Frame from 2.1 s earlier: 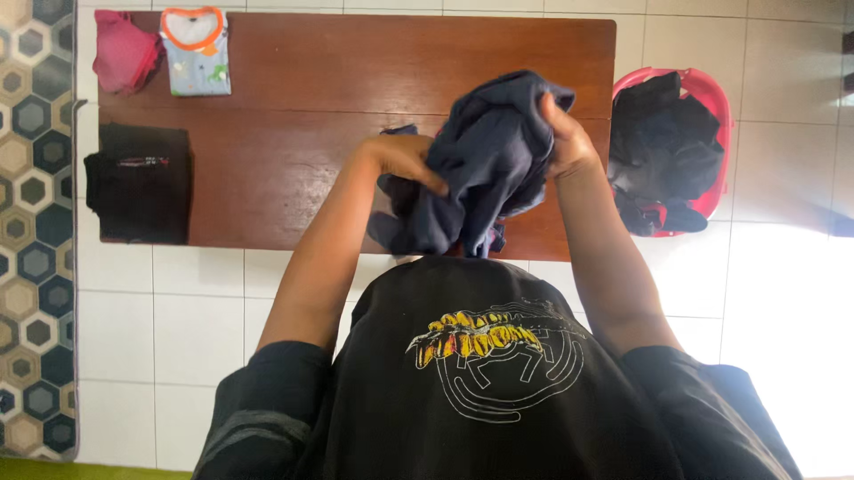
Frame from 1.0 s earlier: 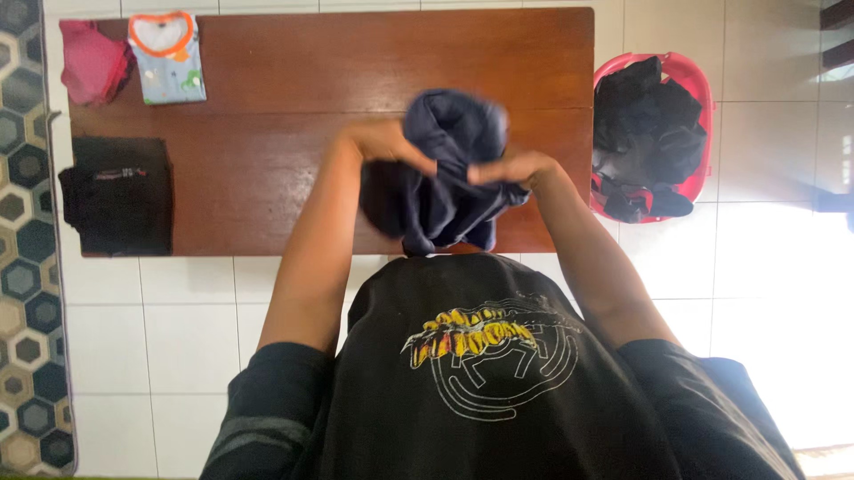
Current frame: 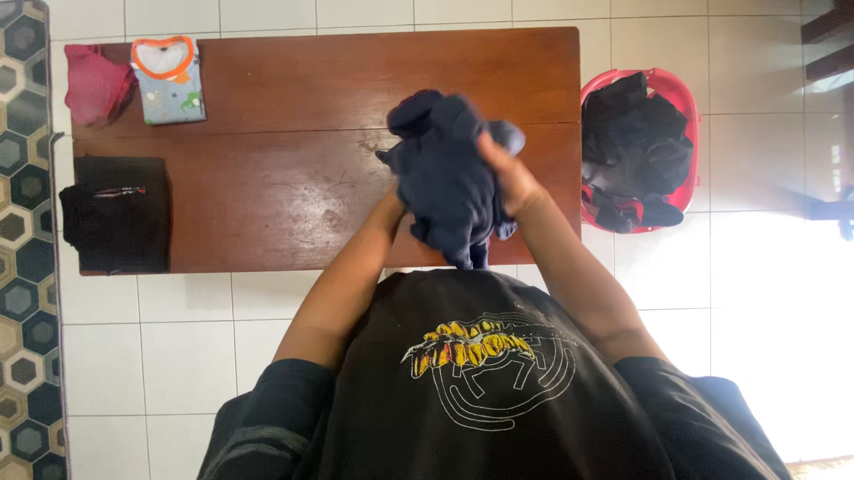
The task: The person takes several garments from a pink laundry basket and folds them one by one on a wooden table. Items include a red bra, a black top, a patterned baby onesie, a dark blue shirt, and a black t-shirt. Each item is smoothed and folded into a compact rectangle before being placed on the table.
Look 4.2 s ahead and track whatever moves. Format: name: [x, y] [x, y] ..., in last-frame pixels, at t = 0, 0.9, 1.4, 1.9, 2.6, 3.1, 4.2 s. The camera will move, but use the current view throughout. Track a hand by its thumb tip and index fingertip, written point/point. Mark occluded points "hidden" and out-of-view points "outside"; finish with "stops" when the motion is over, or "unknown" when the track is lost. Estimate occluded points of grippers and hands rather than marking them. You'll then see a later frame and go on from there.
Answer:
dark blue shirt with red collar and owl print: [448, 173] [436, 164] [429, 169] [437, 172] [442, 168] [446, 171] [429, 168]
left hand: [456, 153]/[458, 158] [421, 134]/[431, 133] [387, 103]/[414, 85] [404, 115]/[434, 117] [431, 136]/[436, 120] [442, 145]/[428, 140] [429, 134]/[425, 140]
right hand: [487, 138]/[448, 144] [489, 122]/[482, 112] [462, 136]/[464, 123] [468, 136]/[475, 121] [442, 151]/[438, 147] [461, 158]/[463, 161] [450, 166]/[442, 162]

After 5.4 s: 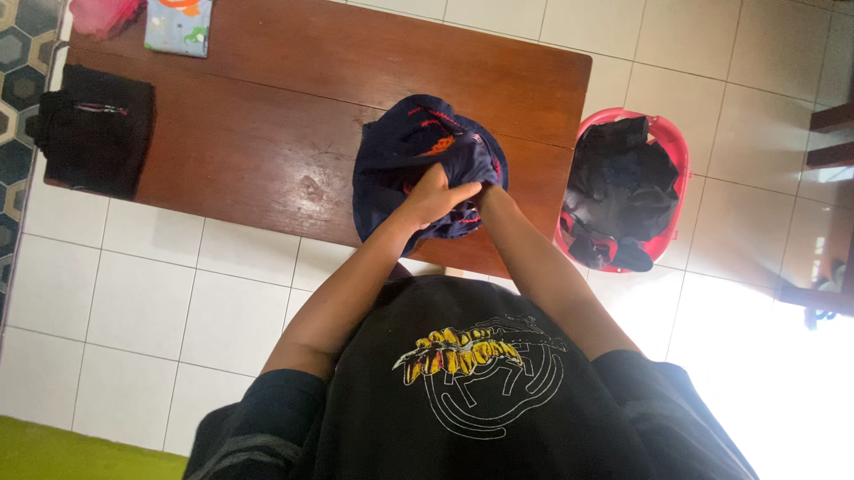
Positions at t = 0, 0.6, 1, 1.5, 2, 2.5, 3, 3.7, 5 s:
dark blue shirt with red collar and owl print: [422, 160] [464, 177] [444, 181] [461, 180] [467, 167] [454, 125] [462, 156] [470, 183] [481, 178]
left hand: [478, 185]/[481, 161] [451, 130]/[425, 151] [382, 120]/[370, 150] [432, 126]/[438, 115] [439, 174]/[445, 159] [362, 68]/[388, 58] [448, 140]/[450, 98] [449, 158]/[453, 138] [500, 192]/[484, 175]
right hand: [444, 161]/[444, 159] [449, 192]/[448, 186] [455, 196]/[458, 159] [439, 158]/[462, 118] [511, 135]/[520, 79] [546, 105]/[541, 77] [455, 182]/[462, 178] [489, 166]/[489, 168] [458, 171]/[455, 161]

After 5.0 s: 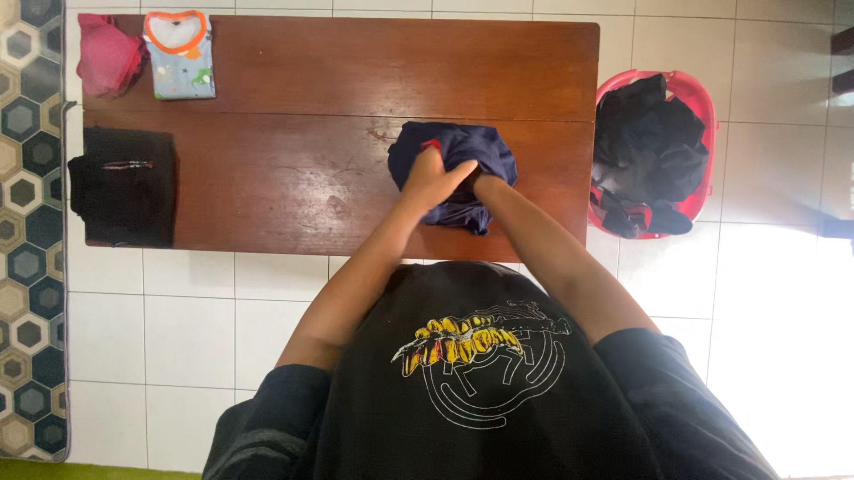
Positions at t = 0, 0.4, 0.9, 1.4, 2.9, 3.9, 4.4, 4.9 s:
dark blue shirt with red collar and owl print: [456, 163] [454, 160] [460, 163] [461, 168] [429, 168] [452, 173] [491, 172] [472, 153]
left hand: [475, 172]/[457, 159] [439, 172]/[438, 154] [463, 172]/[450, 150] [472, 172]/[465, 141] [366, 155]/[363, 133] [422, 105]/[443, 97] [454, 128]/[456, 120] [343, 70]/[349, 63]
right hand: [434, 161]/[429, 153] [431, 163]/[427, 154] [456, 152]/[457, 145] [437, 161]/[437, 148] [476, 132]/[485, 89] [467, 139]/[473, 105] [530, 110]/[549, 127] [594, 90]/[601, 103]

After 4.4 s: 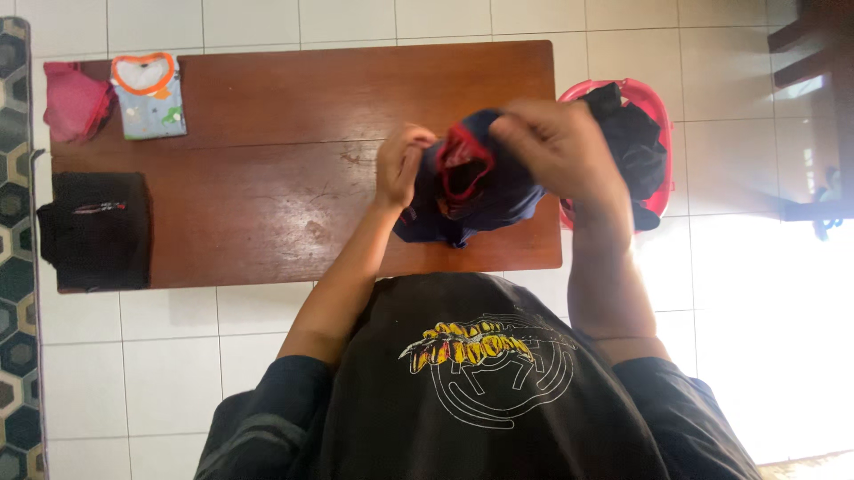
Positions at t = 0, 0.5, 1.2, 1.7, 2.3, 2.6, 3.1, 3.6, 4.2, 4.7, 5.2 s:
dark blue shirt with red collar and owl print: [467, 187] [448, 171] [425, 183] [416, 156] [459, 164] [459, 162] [404, 184] [479, 56] [433, 170] [435, 61] [407, 152]
left hand: [430, 149]/[432, 142] [322, 103]/[328, 96] [249, 165]/[232, 154] [254, 66]/[260, 54] [362, 142]/[350, 122] [349, 112]/[346, 110] [301, 114]/[284, 105] outside [231, 41]/[240, 30] outside [283, 208]/[284, 212]
right hand: [495, 125]/[515, 140] [554, 105]/[562, 117] [587, 105]/[562, 97] [559, 75]/[546, 84] [640, 56]/[621, 62] [631, 56]/[611, 69] [537, 179]/[521, 148] [819, 27]/outside [628, 140]/[622, 134] [714, 71]/[725, 45] [559, 231]/[570, 230]

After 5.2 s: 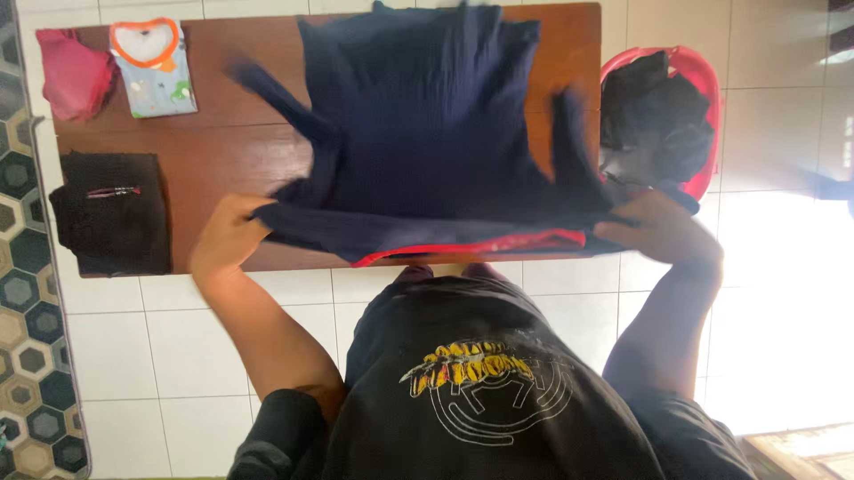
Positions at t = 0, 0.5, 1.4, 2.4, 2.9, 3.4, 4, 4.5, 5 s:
dark blue shirt with red collar and owl print: [424, 140] [410, 108] [450, 133] [484, 134] outside [485, 117] [474, 120] [452, 130] [454, 101]
left hand: [287, 215]/[289, 216] [317, 71]/[273, 39] [388, 217]/[367, 196] [439, 51]/[438, 62] outside [387, 179]/[386, 168] [410, 160]/[411, 149] [424, 127]/[422, 116] [411, 112]/[425, 124]
right hand: [603, 230]/[615, 225] [499, 60]/[519, 40] [560, 154]/[561, 156] [595, 122]/[604, 113] [768, 37]/[771, 17] [545, 178]/[542, 163] [488, 100]/[488, 95] [472, 13]/[488, 4] [469, 35]/[467, 50]

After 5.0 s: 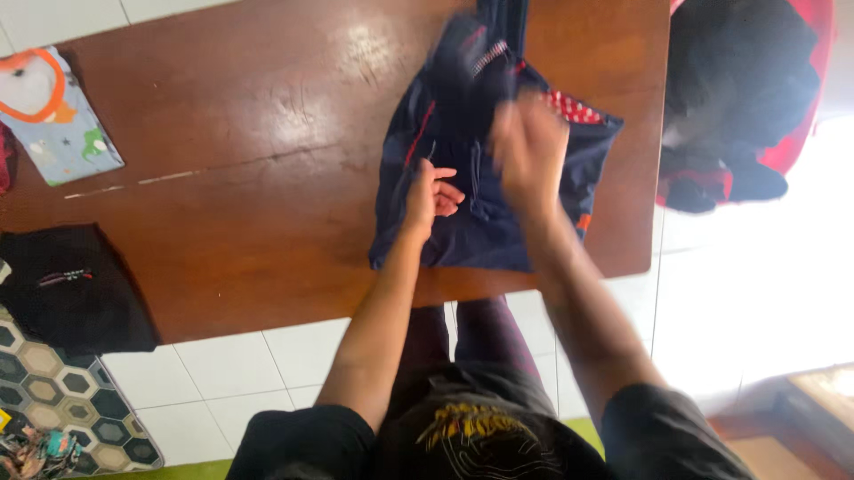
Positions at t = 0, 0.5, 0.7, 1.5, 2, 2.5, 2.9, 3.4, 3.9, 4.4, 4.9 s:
dark blue shirt with red collar and owl print: [487, 173] [524, 171] [524, 175] [517, 178] [497, 213] [495, 226] [503, 216] [509, 208] [515, 209] [523, 206] [504, 198]
left hand: [430, 165]/[451, 171] [435, 203]/[434, 183] [431, 209]/[434, 201] [478, 108]/[475, 85] [424, 207]/[436, 199] [439, 125]/[430, 122] [466, 154]/[467, 148] [456, 286]/[452, 277] [450, 264]/[439, 260] [476, 203]/[477, 171] [535, 233]/[550, 196]
right hand: [504, 121]/[502, 136] [474, 252]/[471, 246] [487, 223]/[493, 202] [616, 161]/[621, 141] [570, 227]/[572, 206] [475, 160]/[476, 150] [494, 177]/[487, 156] [490, 293]/[496, 288] [500, 271]/[511, 263] [499, 196]/[516, 165] [591, 208]/[601, 191]

